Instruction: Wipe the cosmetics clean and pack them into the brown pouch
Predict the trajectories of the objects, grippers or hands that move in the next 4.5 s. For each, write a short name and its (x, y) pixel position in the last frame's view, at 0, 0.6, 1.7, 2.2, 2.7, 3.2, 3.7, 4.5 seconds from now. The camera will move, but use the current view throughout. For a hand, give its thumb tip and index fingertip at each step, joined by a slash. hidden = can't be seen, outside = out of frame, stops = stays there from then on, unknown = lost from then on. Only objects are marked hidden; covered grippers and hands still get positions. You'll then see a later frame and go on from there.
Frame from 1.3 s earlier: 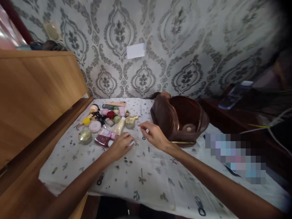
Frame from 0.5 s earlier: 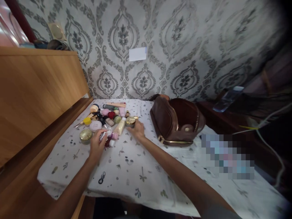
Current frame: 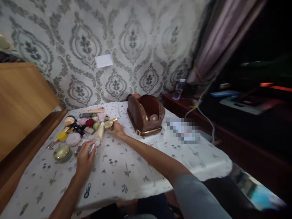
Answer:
small frosted jar with gold lid: (109, 125) hidden (115, 135) (117, 139) (115, 137) (117, 135) (120, 133) (115, 138)
white wipe: (92, 147) (119, 137) (116, 138) (118, 141) (112, 140) (111, 138) (115, 136) (109, 137)
left hand: (95, 146)/(96, 143) (120, 135)/(121, 132) (121, 138)/(115, 131) (115, 141)/(120, 134) (117, 139)/(115, 133) (116, 137)/(113, 136) (118, 137)/(117, 128) (110, 131)/(114, 135)
right hand: (107, 132)/(111, 124) (111, 145)/(113, 138) (113, 145)/(115, 136) (113, 145)/(114, 136) (113, 145)/(112, 131) (115, 142)/(115, 128) (118, 138)/(117, 129) (116, 140)/(115, 133)

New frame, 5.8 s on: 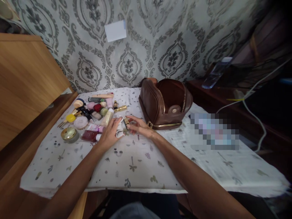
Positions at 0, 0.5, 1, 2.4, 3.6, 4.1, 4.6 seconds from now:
small frosted jar with gold lid: (125, 126) (125, 124) (126, 127) (128, 121) (123, 120) stops
white wipe: (120, 129) (119, 130) (120, 131) (122, 128) (117, 125) (117, 124) (117, 128)
left hand: (123, 133)/(122, 117) (123, 129)/(125, 119) (124, 132)/(123, 120) (124, 131)/(127, 119) (120, 125)/(118, 121) (121, 123)/(119, 117) (119, 119)/(120, 125)
right hand: (126, 126)/(124, 117) (126, 123)/(126, 118) (124, 124)/(125, 121) (127, 120)/(128, 119) (124, 125)/(125, 116) (128, 119)/(127, 117) (122, 125)/(126, 114)

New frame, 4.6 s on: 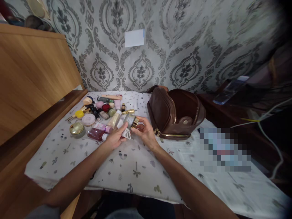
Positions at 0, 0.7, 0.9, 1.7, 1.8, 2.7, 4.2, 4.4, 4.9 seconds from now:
small frosted jar with gold lid: (131, 122) (134, 127) (131, 130) (131, 130) (132, 131) (133, 131) (173, 104) stops
white wipe: (125, 131) (122, 131) (120, 126) (118, 123) (119, 124) (127, 133) (122, 140) stops
left hand: (129, 121)/(128, 128) (128, 122)/(124, 126) (127, 123)/(124, 124) (124, 120)/(122, 119) unknown
right hand: (131, 129)/(135, 118) (132, 133)/(131, 121) (130, 137)/(128, 125) (126, 137)/(130, 126) (127, 138)/(130, 126) (129, 138)/(129, 129) (171, 99)/(175, 99) (174, 99)/(178, 99) (173, 95)/(175, 93)

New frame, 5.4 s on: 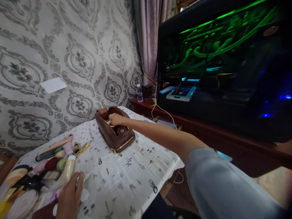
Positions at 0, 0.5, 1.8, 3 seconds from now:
round frosted jar with gold lid: outside outside outside (83, 179)
white wipe: (84, 193) (85, 192) (44, 198) (76, 179)
left hand: (82, 178)/(82, 177) (83, 175)/(83, 178) (39, 185)/(43, 189) (81, 175)/(80, 168)

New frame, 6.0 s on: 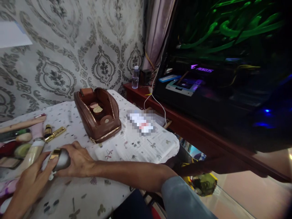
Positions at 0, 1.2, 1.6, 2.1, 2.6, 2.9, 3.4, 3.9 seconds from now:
round frosted jar with gold lid: (60, 159) (64, 156) (61, 155) (59, 158) (56, 159) (51, 158) (58, 159) (49, 159)
white wipe: hidden (57, 154) (51, 154) (48, 155) (47, 166) (44, 161) (49, 159) (43, 167)
right hand: (49, 181)/(56, 150) (45, 180)/(52, 156) (61, 145)/(57, 148) (56, 148)/(54, 150) (53, 148)/(57, 148) (50, 155)/(50, 151) (55, 149)/(62, 151) (51, 156)/(59, 152)

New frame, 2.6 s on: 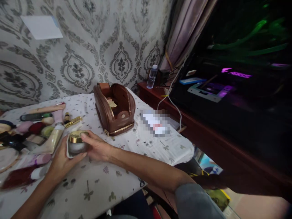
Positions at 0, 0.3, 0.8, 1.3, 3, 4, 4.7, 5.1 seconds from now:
round frosted jar with gold lid: (77, 144) (74, 142) (79, 144) (72, 143) (72, 127) (114, 105) hidden hidden
white wipe: (68, 148) (67, 144) (73, 143) (66, 148) (70, 159) (72, 162) (72, 161) (49, 161)
left hand: (83, 148)/(77, 134) (80, 148)/(74, 132) (72, 147)/(78, 135) (79, 148)/(73, 134) (63, 138)/(69, 142) (71, 143)/(76, 148) (72, 147)/(76, 149) (48, 147)/(53, 149)
right hand: (77, 133)/(79, 134) (75, 139)/(73, 135) (78, 134)/(82, 138) (75, 140)/(79, 138) (80, 128)/(79, 116) (118, 112)/(115, 108) (109, 98)/(108, 101) (73, 141)/(67, 140)

